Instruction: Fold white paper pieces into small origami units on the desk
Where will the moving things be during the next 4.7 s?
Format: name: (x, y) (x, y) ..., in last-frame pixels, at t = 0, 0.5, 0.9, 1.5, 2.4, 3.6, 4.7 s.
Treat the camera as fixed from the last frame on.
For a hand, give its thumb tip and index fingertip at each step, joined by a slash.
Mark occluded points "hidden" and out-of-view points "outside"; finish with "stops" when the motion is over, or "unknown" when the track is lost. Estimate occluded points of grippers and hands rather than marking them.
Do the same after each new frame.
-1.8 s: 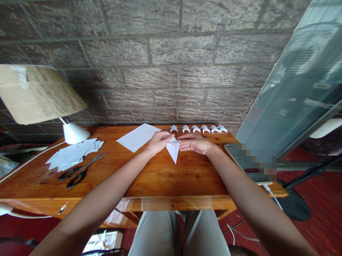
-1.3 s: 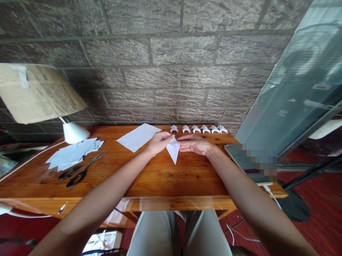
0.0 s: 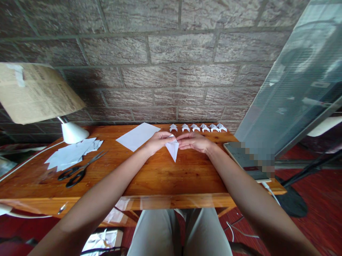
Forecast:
partly folded white origami paper: (173, 149) (173, 149) (172, 150) (173, 149) (181, 138) (179, 137) (180, 133)
left hand: (176, 138)/(175, 138) (176, 138)/(174, 138) (177, 139)/(175, 139) (175, 135)/(175, 137) (176, 135)/(176, 134) (175, 136)/(174, 133) (177, 139)/(178, 131)
right hand: (179, 143)/(176, 140) (178, 142)/(177, 140) (178, 144)/(177, 142) (176, 144)/(179, 140) (180, 133)/(180, 129) (182, 127)/(176, 134) (181, 129)/(184, 120)

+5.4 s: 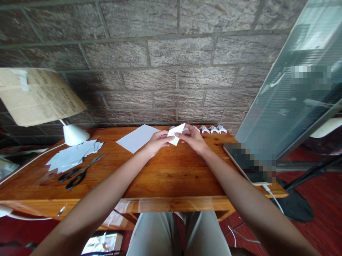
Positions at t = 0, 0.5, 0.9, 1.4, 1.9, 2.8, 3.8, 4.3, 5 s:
partly folded white origami paper: (176, 134) (169, 131) (168, 132) (168, 132) (168, 133) (164, 131) (165, 129) stops
left hand: (175, 138)/(174, 136) (173, 135)/(171, 132) (172, 135)/(171, 131) (173, 136)/(171, 133) (171, 136)/(171, 132) (165, 133)/(165, 132) (165, 130)/(161, 124) (165, 130)/(161, 120) (167, 133)/(165, 126)
right hand: (176, 135)/(179, 125) (176, 136)/(176, 137) (175, 138)/(175, 137) (210, 144)/(218, 139) unknown

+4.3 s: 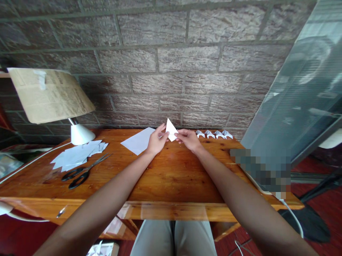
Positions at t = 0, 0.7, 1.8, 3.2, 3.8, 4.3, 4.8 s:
left hand: (172, 133)/(167, 123) (173, 135)/(172, 129) (176, 137)/(174, 134) (174, 136)/(174, 135) (170, 132)/(169, 131) stops
right hand: (174, 134)/(175, 134) (172, 136)/(173, 136) (172, 135)/(172, 137) (177, 134)/(182, 116) (175, 138)/(170, 137) (175, 136)/(171, 128) (170, 137)/(169, 131)

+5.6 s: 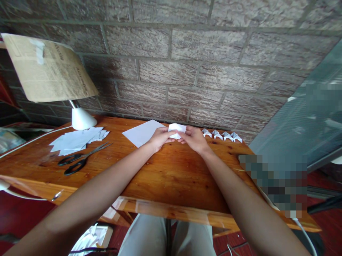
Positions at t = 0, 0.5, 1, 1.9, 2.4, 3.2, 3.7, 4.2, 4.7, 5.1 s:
partly folded white origami paper: (176, 131) (175, 128) (182, 130) (183, 134) (182, 133) (185, 132) (184, 134) (184, 134) stops
left hand: (179, 130)/(178, 130) (179, 130)/(176, 126) (185, 133)/(184, 124) (182, 127)/(183, 127) stops
right hand: (175, 132)/(177, 130) (177, 131)/(178, 125) (186, 125)/(185, 121) (183, 125)/(182, 124) (182, 126)/(182, 123) (182, 126)/(182, 124) (181, 127)/(181, 124) (181, 129)/(181, 123) (177, 134)/(180, 121) (178, 133)/(181, 121)

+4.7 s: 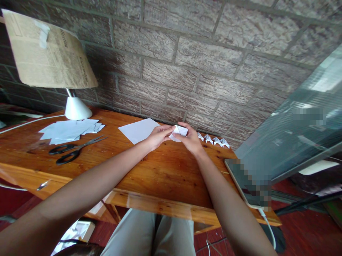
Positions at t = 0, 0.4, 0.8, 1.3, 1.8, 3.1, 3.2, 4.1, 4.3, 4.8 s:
right hand: (173, 135)/(177, 123) (174, 134)/(178, 123) (177, 130)/(179, 128) stops

